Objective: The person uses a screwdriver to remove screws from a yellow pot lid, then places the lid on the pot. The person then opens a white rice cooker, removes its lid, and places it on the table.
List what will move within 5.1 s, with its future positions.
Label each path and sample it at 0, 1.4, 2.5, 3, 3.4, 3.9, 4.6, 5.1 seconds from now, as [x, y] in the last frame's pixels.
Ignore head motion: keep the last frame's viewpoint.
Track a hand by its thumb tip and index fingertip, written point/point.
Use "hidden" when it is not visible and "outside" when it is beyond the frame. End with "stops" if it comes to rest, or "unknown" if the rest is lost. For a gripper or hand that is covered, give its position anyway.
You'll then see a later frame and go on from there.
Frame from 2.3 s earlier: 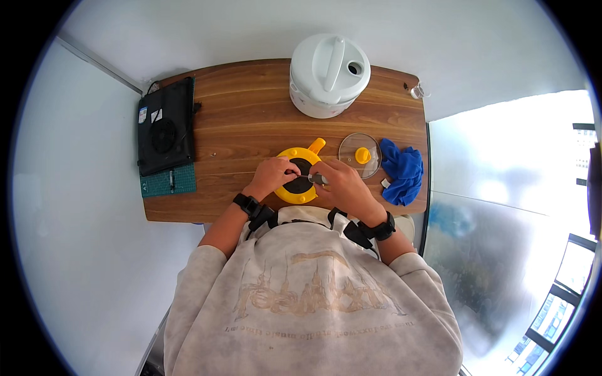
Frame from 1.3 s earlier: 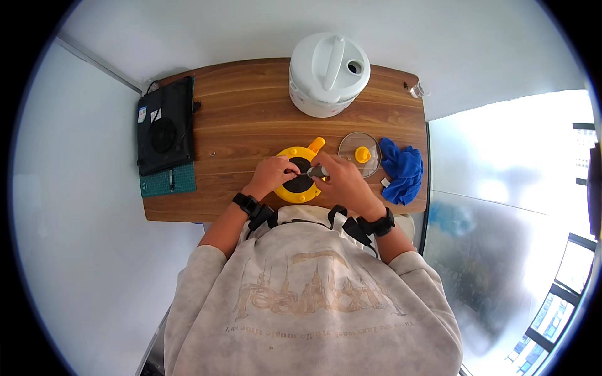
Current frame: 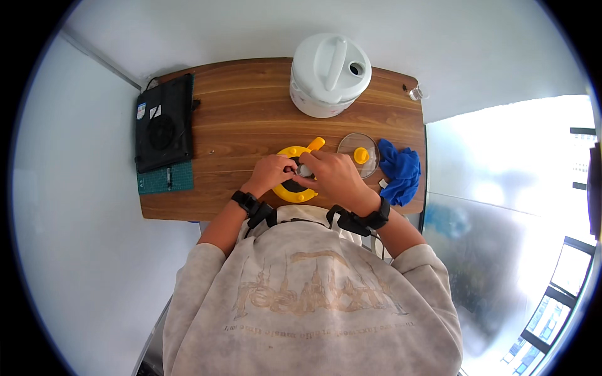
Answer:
gray-handled screwdriver: [304, 170] [322, 169] [322, 170] [320, 174] stops
right hand: [298, 177]/[307, 165] [324, 177]/[327, 163] [319, 179]/[329, 166] [318, 181]/[327, 168] stops

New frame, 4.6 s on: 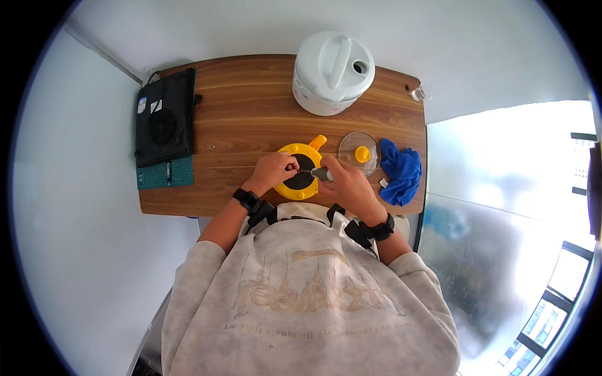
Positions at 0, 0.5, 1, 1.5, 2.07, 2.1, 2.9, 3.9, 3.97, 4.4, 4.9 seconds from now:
right hand: [321, 183]/[325, 167] [321, 182]/[326, 167] [318, 180]/[325, 167] [319, 179]/[330, 166] [311, 177]/[328, 167] [310, 178]/[327, 167] [309, 178]/[318, 164] [308, 178]/[317, 160] [308, 178]/[318, 160] [305, 177]/[314, 162] [311, 177]/[319, 161]

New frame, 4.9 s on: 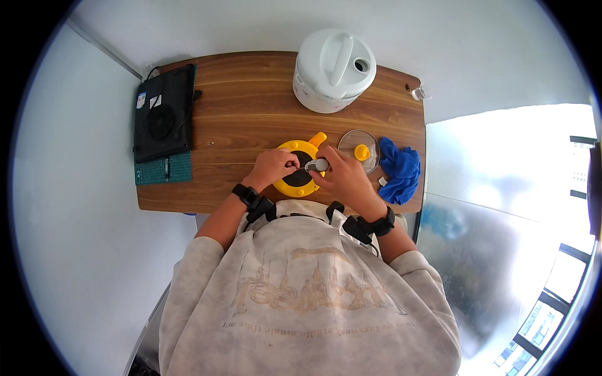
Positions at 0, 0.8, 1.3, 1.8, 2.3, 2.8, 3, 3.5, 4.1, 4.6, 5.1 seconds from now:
right hand: [311, 174]/[319, 157] [307, 180]/[310, 162] [308, 180]/[308, 162] [312, 179]/[309, 160] [318, 176]/[313, 158] [317, 174]/[318, 163] [318, 172]/[321, 160] [313, 177]/[317, 164] [322, 170]/[329, 161] [315, 175]/[324, 163] [310, 181]/[316, 160]

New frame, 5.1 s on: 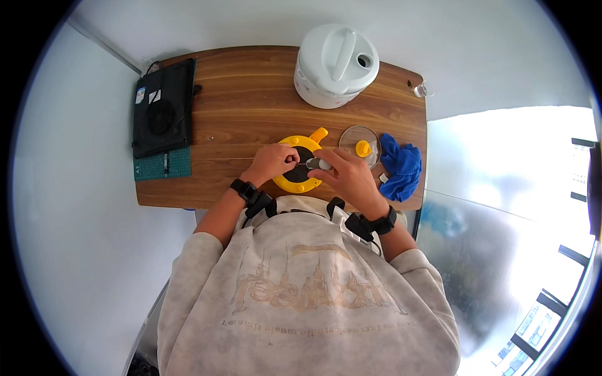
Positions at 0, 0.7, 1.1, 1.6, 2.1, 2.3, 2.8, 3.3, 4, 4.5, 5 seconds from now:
gray-handled screwdriver: [315, 164] [310, 168] [312, 165] [312, 164] [313, 161] [314, 159] [315, 156] [309, 164] [309, 163] [304, 168] [309, 165]
right hand: [311, 177]/[318, 156] [311, 179]/[310, 160] [311, 176]/[312, 159] [309, 173]/[316, 155] [312, 172]/[319, 156] [314, 169]/[317, 155] [311, 163]/[320, 150] [311, 173]/[311, 157] [312, 170]/[312, 157] [305, 176]/[302, 161] [312, 169]/[313, 158]

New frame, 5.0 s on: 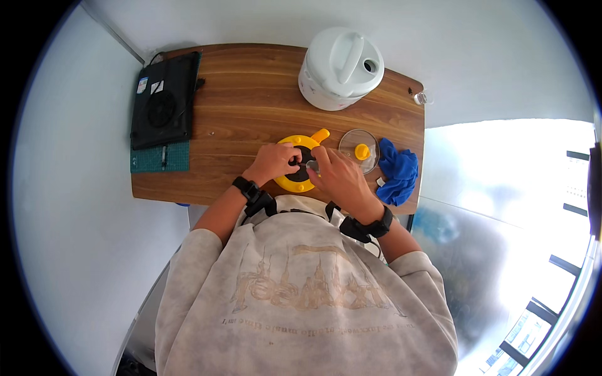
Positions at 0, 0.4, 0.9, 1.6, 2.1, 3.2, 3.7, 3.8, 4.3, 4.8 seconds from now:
right hand: [314, 169]/[316, 158] [318, 175]/[311, 160] [302, 175]/[318, 160] [311, 175]/[319, 160] [309, 169]/[325, 156] [312, 168]/[328, 160] [316, 169]/[324, 151] [315, 173]/[322, 153] [316, 162]/[331, 155] [314, 170]/[327, 159]

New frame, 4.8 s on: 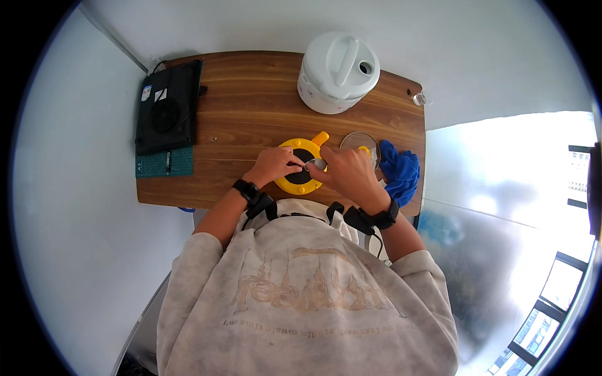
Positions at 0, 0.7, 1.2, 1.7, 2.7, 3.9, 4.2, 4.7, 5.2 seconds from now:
left hand: [299, 170]/[297, 166] [297, 169]/[297, 165] [297, 169]/[298, 165] [295, 168]/[296, 165] [296, 169]/[293, 165] [307, 172]/[313, 154] [309, 172]/[314, 158] [307, 170]/[313, 158] [308, 170]/[317, 152]
right hand: [314, 171]/[326, 161] [309, 171]/[325, 164] [314, 174]/[315, 160] [307, 175]/[316, 159] [305, 160]/[316, 148] [302, 165]/[327, 164] [320, 172]/[315, 153] [320, 172]/[314, 153] [312, 174]/[319, 154]

